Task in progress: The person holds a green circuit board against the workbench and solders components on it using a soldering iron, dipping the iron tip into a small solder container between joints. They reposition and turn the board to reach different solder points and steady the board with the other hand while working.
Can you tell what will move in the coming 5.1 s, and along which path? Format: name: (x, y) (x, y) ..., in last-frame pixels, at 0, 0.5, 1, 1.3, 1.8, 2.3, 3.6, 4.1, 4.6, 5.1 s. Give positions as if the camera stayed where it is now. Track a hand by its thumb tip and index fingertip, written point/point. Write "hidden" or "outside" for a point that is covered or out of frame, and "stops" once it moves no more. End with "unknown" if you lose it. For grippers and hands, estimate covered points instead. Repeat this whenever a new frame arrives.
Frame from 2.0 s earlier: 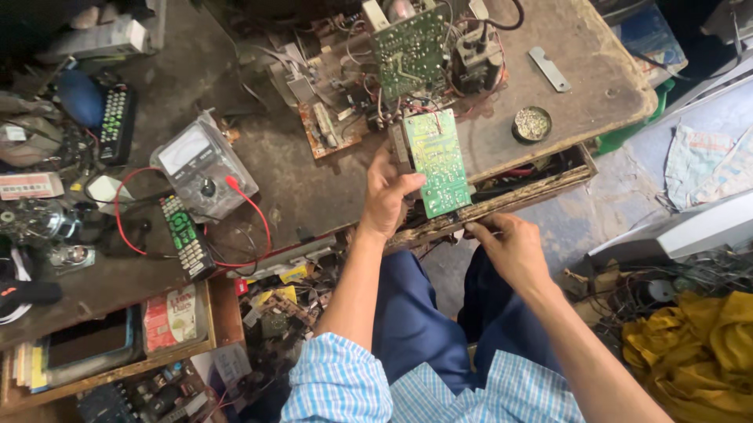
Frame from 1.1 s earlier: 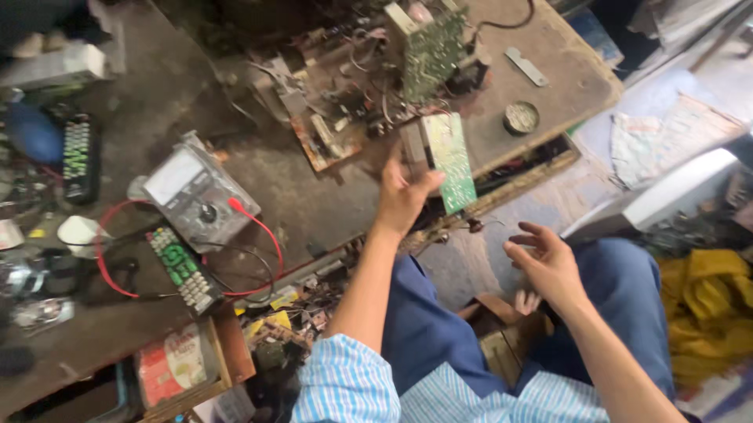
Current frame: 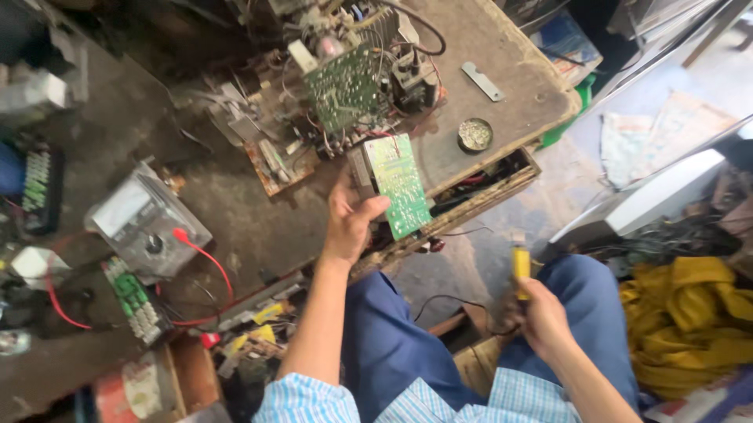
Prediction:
yellow-handled soldering iron: (520, 261) (581, 160) (541, 169) (552, 179) (567, 111) (564, 104) (577, 114) (583, 100) (552, 152) (540, 160)
right hand: (519, 263)/(505, 270) (593, 186)/(607, 160) (560, 194)/(568, 167) (573, 201)/(583, 179) (582, 132)/(595, 108) (586, 122)/(594, 99) (604, 130)/(610, 104) (608, 119)/(617, 95) (584, 169)/(597, 147) (568, 180)/(576, 160)

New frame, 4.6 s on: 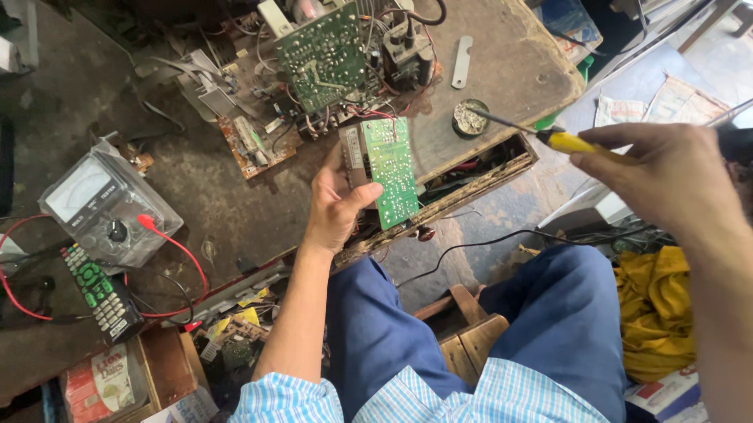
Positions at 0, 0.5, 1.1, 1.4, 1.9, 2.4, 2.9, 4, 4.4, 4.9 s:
yellow-handled soldering iron: (549, 139) (536, 147) (461, 226) (444, 228) (434, 227) (435, 223) (446, 225) (446, 230) (440, 231) (449, 231)
left hand: (378, 187)/(367, 136) (378, 187)/(369, 135) (371, 194)/(348, 140) (369, 194)/(346, 141) (367, 195)/(342, 143) (368, 195)/(346, 142) (377, 196)/(349, 149) (365, 187)/(349, 146) (365, 188)/(350, 147) (379, 193)/(342, 129)
right hand: (582, 158)/(596, 136) (565, 170)/(574, 149) (479, 250)/(485, 228) (462, 252)/(466, 228) (453, 250)/(454, 227) (453, 244)/(454, 222) (463, 246)/(467, 225) (461, 252)/(466, 230) (458, 252)/(459, 230) (469, 254)/(473, 232)

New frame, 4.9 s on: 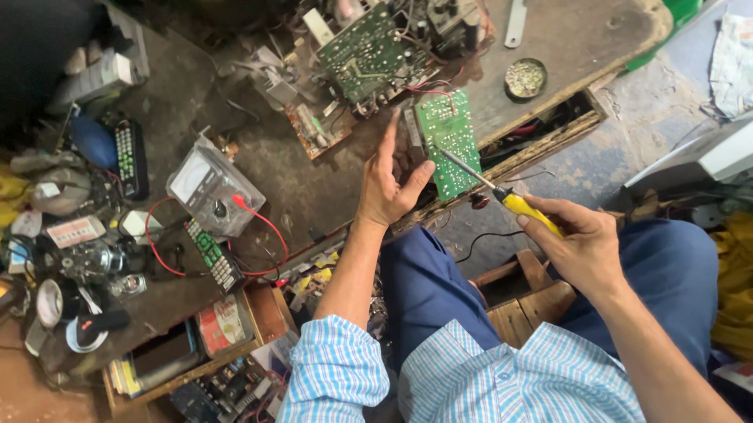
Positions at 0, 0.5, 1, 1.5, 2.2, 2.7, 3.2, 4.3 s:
yellow-handled soldering iron: (506, 197) (517, 213) (516, 217) (514, 228) (516, 226) (512, 226) (514, 232) (505, 223)
left hand: (432, 165)/(395, 106) (445, 175)/(395, 103) (443, 177)/(403, 121) (438, 179)/(407, 147) (434, 177)/(412, 151) (435, 177)/(413, 151) (434, 178)/(414, 151) (421, 181)/(405, 155)
right hand: (526, 220)/(531, 198) (536, 247)/(541, 221) (535, 250)/(538, 227) (534, 260)/(533, 238) (533, 260)/(537, 238) (529, 257)/(532, 236) (531, 266)/(534, 242) (528, 261)/(525, 237)

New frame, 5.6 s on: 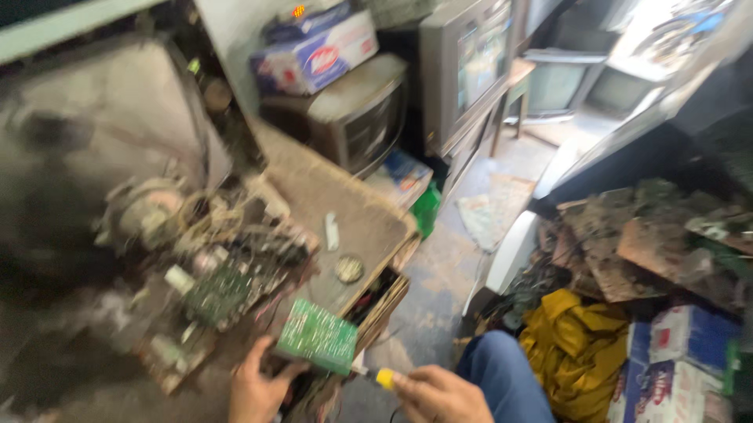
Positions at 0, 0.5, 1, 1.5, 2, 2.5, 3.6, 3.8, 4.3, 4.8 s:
yellow-handled soldering iron: (379, 376) (401, 381) (383, 388) stops
left hand: (306, 361)/(278, 333) (308, 368)/(277, 328) (303, 368)/(272, 327) (301, 370)/(269, 327) (297, 372)/(264, 329) stops
right hand: (408, 397)/(397, 381) (426, 403)/(420, 380) (408, 413)/(403, 389) (406, 411)/(403, 389) (408, 407)/(401, 385) (405, 398)/(395, 377) (406, 398)/(398, 376) stops

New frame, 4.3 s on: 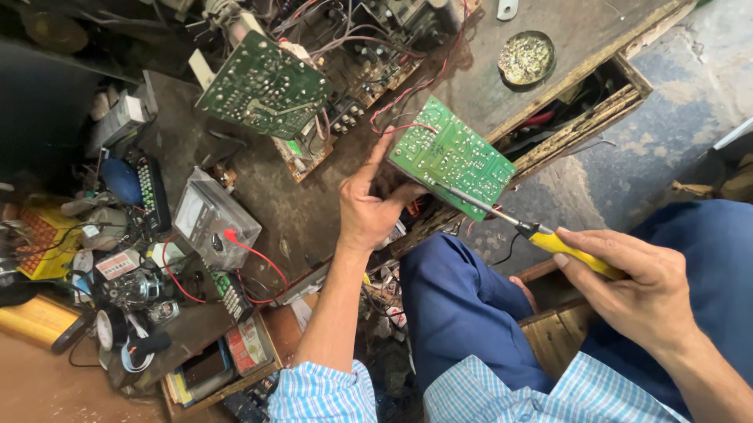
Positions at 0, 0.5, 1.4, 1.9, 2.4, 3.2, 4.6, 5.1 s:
yellow-handled soldering iron: (532, 233) (536, 234) (573, 208) (540, 199) (533, 198) (549, 190) (549, 198) (527, 239)
left hand: (423, 185)/(390, 128) (426, 184)/(394, 124) (424, 170)/(391, 125) (412, 166)/(387, 117) (414, 168)/(388, 118) (413, 166)/(391, 118) (417, 169)/(392, 119) (421, 169)/(398, 121)
right hand: (566, 260)/(566, 230) (569, 266)/(568, 236) (606, 238)/(614, 216) (573, 224)/(572, 197) (568, 218)/(565, 192) (578, 209)/(577, 183) (585, 223)/(587, 195) (555, 275)/(556, 248)

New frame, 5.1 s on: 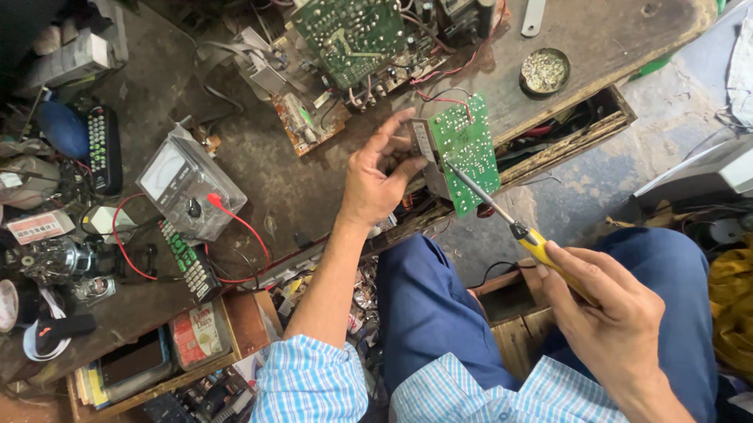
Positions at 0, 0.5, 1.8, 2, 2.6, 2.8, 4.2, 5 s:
small green circuit board: (462, 154) (464, 155) (421, 153) (412, 151) (454, 154) stops
yellow-handled soldering iron: (524, 234) (513, 241) hidden hidden (573, 227) (549, 225) (511, 228) (532, 214)
left hand: (422, 163)/(410, 112) (423, 165)/(412, 113) (387, 165)/(376, 117) (381, 166)/(373, 118) (412, 160)/(404, 110) stops
right hand: (546, 269)/(551, 243) (531, 282)/(537, 252) unknown

